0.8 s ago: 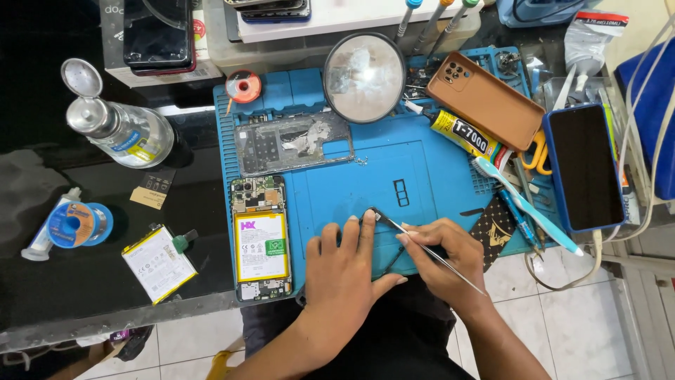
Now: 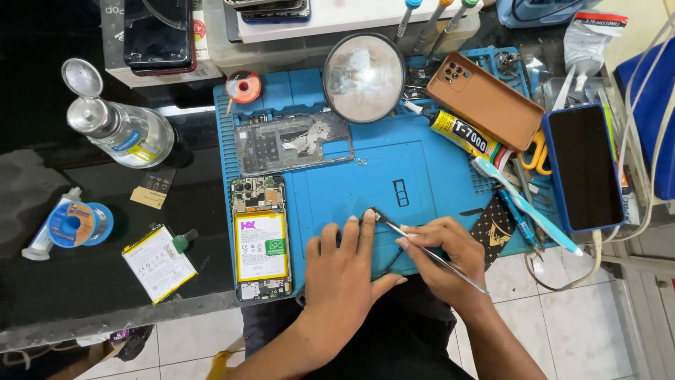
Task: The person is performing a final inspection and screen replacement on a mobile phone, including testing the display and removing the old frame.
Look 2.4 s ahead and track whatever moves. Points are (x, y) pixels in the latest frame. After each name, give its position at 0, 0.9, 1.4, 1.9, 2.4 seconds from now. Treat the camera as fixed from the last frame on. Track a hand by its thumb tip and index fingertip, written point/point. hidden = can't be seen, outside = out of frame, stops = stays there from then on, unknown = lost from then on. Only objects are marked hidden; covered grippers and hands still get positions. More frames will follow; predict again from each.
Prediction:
black phone frame: (356, 260) (357, 264) (355, 287) (349, 289) (350, 256)
thin metal pry tool: (435, 255) (482, 273) (498, 296) (473, 306) (494, 281)
left hand: (401, 277)/(369, 212) (399, 276)/(376, 218) (366, 236)/(404, 223) (354, 233)/(404, 231) (394, 265)/(382, 214)
right hand: (398, 240)/(406, 236) (440, 246)/(452, 246) (463, 255)/(474, 252) (431, 274)/(446, 276) (449, 256)/(462, 251)

